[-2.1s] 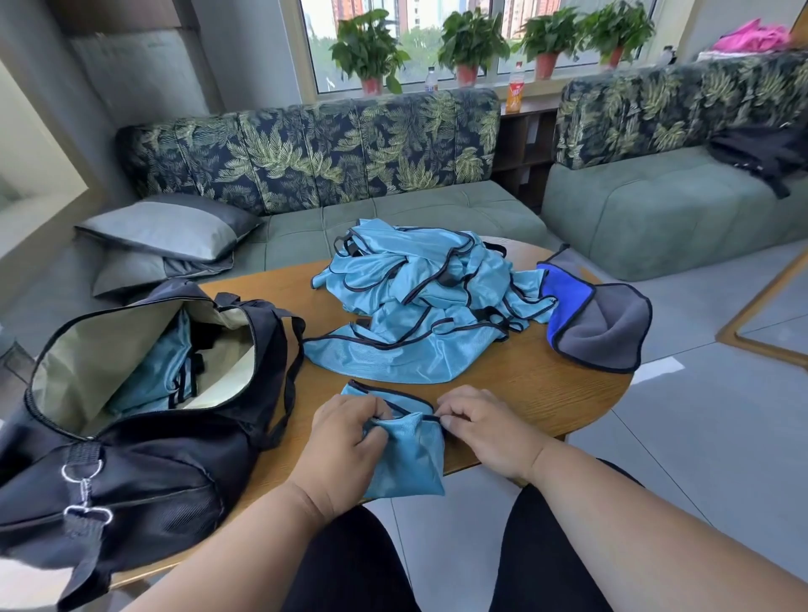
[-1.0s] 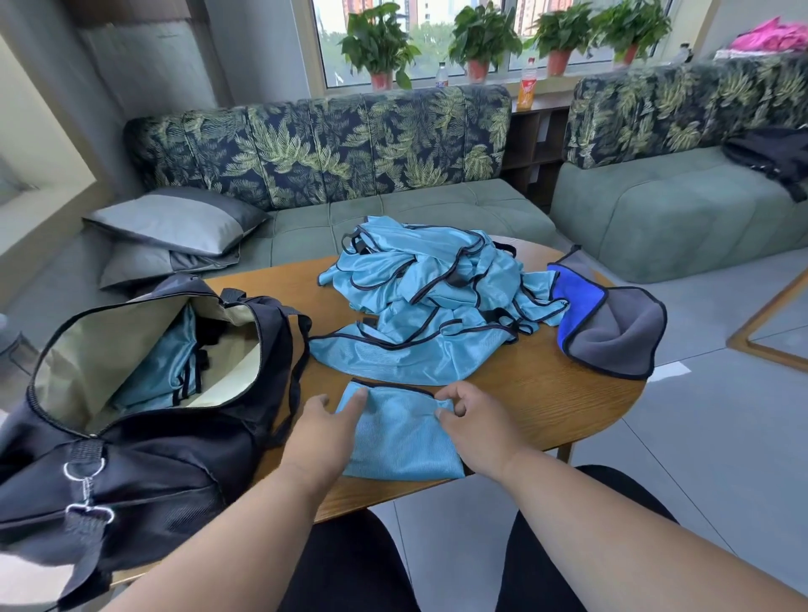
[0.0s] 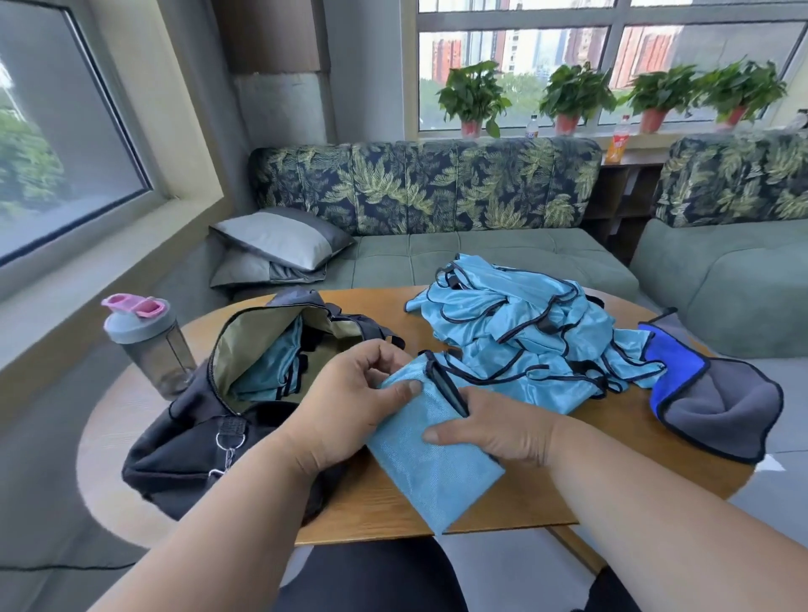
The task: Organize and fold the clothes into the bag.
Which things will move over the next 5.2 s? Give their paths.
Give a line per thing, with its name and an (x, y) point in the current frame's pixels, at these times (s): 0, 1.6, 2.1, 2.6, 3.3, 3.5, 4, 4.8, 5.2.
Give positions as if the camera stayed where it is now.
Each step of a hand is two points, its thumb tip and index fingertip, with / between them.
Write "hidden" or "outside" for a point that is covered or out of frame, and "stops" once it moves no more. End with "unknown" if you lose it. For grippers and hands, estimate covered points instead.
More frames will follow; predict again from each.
folded light blue vest: (429, 442) (332, 371) (331, 376) (329, 380) (327, 373) (319, 370) (317, 375) (313, 374) (310, 373)
black duffel bag: (246, 416) (309, 426) (317, 423) (319, 428) (318, 425) (323, 427) (326, 432) (283, 423) (258, 415)
left hand: (419, 385)/(409, 377) (202, 335)/(218, 294) (211, 340)/(224, 294) (211, 339)/(218, 294) (218, 342)/(234, 297) (219, 346)/(236, 300) (216, 350)/(233, 303) (345, 344)/(350, 311) (452, 405)/(452, 376)
right hand: (422, 434)/(417, 422) (335, 332)/(342, 329) unknown

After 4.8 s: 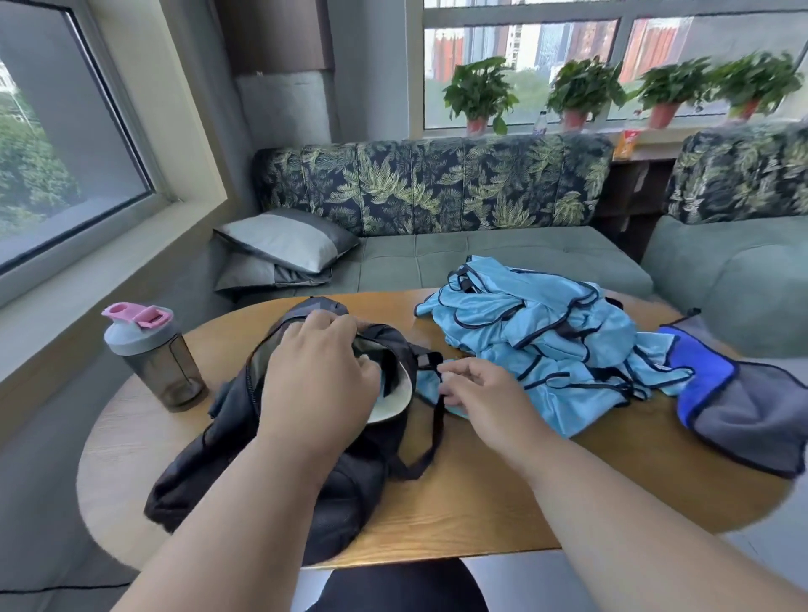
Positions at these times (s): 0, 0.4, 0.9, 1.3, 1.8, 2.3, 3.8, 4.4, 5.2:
light blue vest with black trim: (555, 397) (555, 397) (529, 391) (533, 377) (525, 341) (525, 316) (501, 432) (517, 438) (519, 420)
black duffel bag: (290, 435) (267, 428) stops
left hand: (358, 357)/(362, 320) (470, 418)/(468, 385) (483, 400)/(472, 400) (498, 348)/(507, 350) (445, 314)/(474, 298) (365, 245)/(399, 224) (456, 458)/(460, 415) (401, 390)/(414, 383) (481, 464)/(482, 482)
right hand: (446, 378)/(436, 374) (553, 425)/(542, 412) (561, 404)/(569, 373) (526, 420)/(550, 374) (609, 370)/(606, 349) (645, 267)/(619, 240) (615, 448)/(616, 449) (642, 391)/(638, 376) (657, 356)/(639, 329)

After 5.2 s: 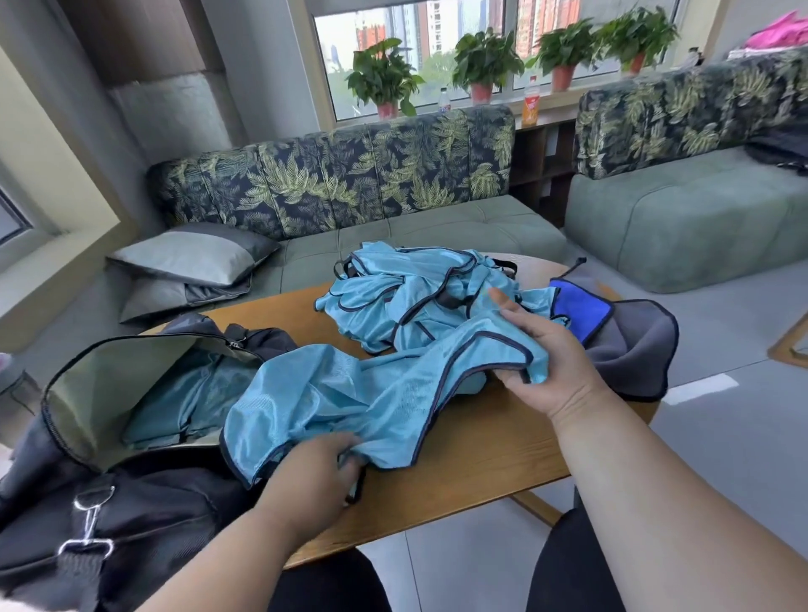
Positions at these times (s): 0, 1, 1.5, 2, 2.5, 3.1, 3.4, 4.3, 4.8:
light blue vest with black trim: (372, 401) (363, 407) (360, 402) (365, 406) (358, 393) (385, 436) (405, 443) (364, 386) (317, 343)
left hand: (358, 452)/(360, 470) (408, 490)/(388, 455) (377, 432)/(369, 447) (330, 386)/(348, 390) (382, 391)/(384, 388) (401, 375)/(411, 370) (436, 386)/(496, 359) (301, 212)/(324, 208) (41, 99)/(64, 81)
right hand: (499, 311)/(484, 288) (481, 323)/(481, 325) (482, 313)/(478, 311) (477, 328)/(472, 322) (419, 357)/(430, 400) (485, 418)/(493, 432) (504, 426)/(510, 435) (502, 217)/(501, 231) outside

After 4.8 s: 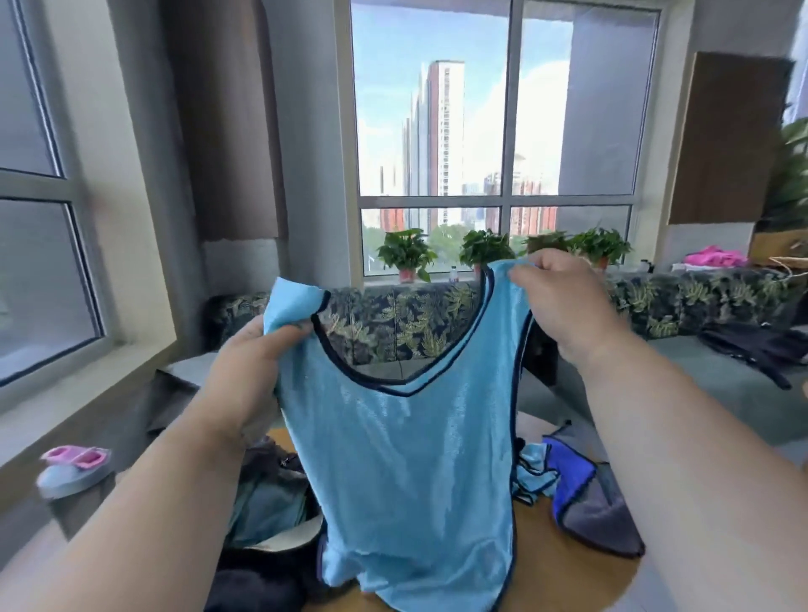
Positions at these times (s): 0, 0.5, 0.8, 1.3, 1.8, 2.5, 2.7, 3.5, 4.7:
light blue vest with black trim: (410, 461) (390, 557) (395, 554) (387, 562) (390, 576) (405, 567) (406, 569) (398, 576) (387, 577)
left hand: (312, 329)/(319, 320) (297, 423)/(297, 436) (287, 408)/(301, 431) (252, 420)/(267, 437) (276, 428)/(268, 403) (393, 475)/(381, 445) (401, 482)/(394, 450) (391, 444)/(361, 465) (370, 445)/(349, 463)
right hand: (514, 268)/(518, 283) (523, 405)/(518, 414) (523, 403)/(515, 403) (522, 416)/(512, 418) (519, 399)/(506, 401) (391, 459)/(403, 458) (382, 471)/(402, 461) (406, 442)/(412, 479) (389, 496)/(399, 501)

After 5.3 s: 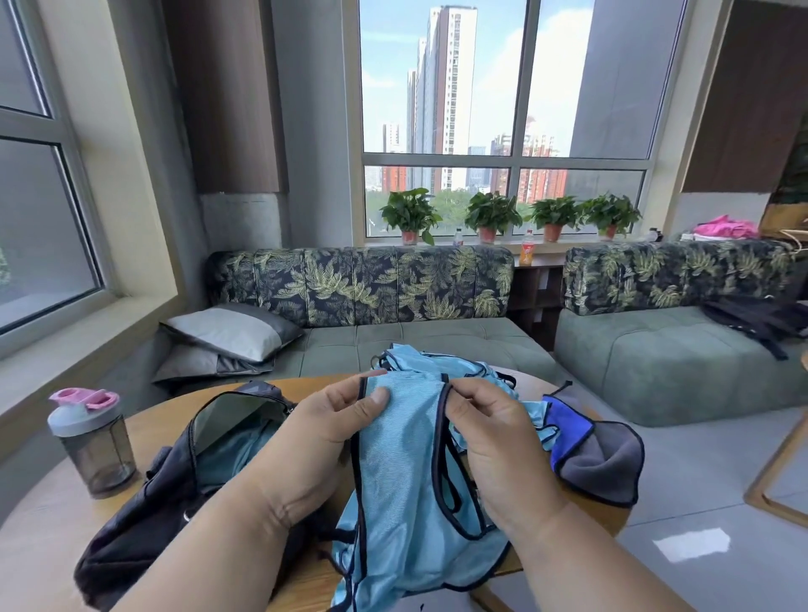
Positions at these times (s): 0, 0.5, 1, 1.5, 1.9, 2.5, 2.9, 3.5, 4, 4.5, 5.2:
light blue vest with black trim: (407, 492) (392, 497) (382, 496) (365, 491) (392, 425) (409, 368) (390, 388) (387, 430) (422, 456) (409, 467) (423, 473)
left hand: (392, 393)/(401, 379) (358, 359)/(378, 358) (362, 357)/(367, 362) (294, 351)/(296, 366) (276, 270)/(287, 285) (275, 65)/(293, 101) (291, 122)/(308, 154) (357, 213)/(358, 235) (361, 316)/(352, 324) (359, 417)/(410, 463) (367, 438)/(421, 451)
right hand: (438, 389)/(431, 389) (407, 451)/(424, 448) (421, 502)/(409, 504) (416, 493)/(442, 491) (444, 394)/(461, 384) (484, 250)/(521, 260) (465, 311)/(510, 329) (425, 428)/(396, 412) (434, 400)/(406, 394) (438, 376)/(413, 367) (449, 379)/(423, 367)

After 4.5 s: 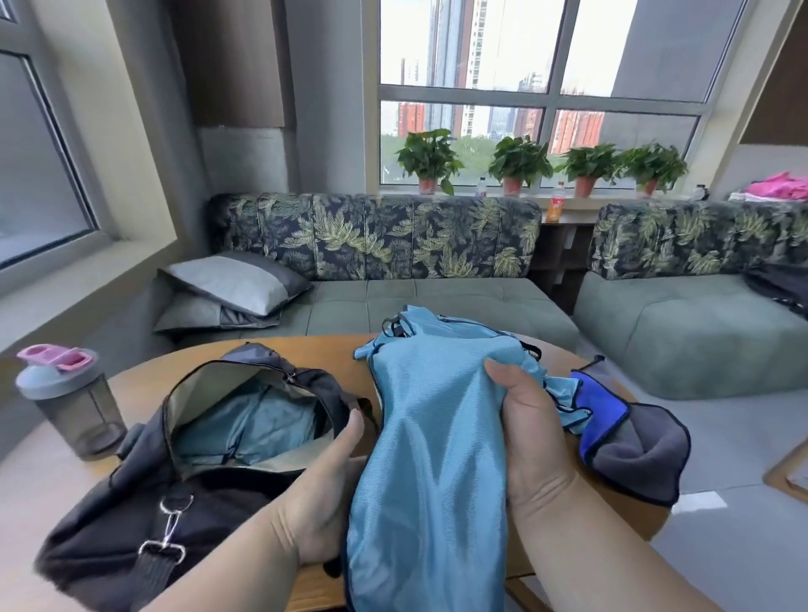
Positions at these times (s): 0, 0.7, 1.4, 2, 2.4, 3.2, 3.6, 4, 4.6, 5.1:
light blue vest with black trim: (429, 473) (450, 491) (399, 527) (444, 555) (445, 536) (460, 382) (428, 486) (428, 536) (420, 540) (437, 548)
left hand: (369, 409)/(427, 459) (379, 438)/(445, 456) (354, 452)/(381, 467) (377, 463)/(387, 488) (367, 476)/(371, 487) (386, 301)/(397, 275) (365, 540)/(378, 513) outside/(371, 590) outside/(358, 595) (356, 530)/(361, 534)
right hand: (472, 364)/(438, 347) (491, 373)/(456, 355) (491, 432)/(473, 425) (487, 470)/(474, 452) (498, 462)/(508, 410) (521, 264)/(507, 253) (496, 503)/(481, 494) (485, 593)/(474, 581) (488, 598)/(487, 604) (512, 518)/(510, 529)

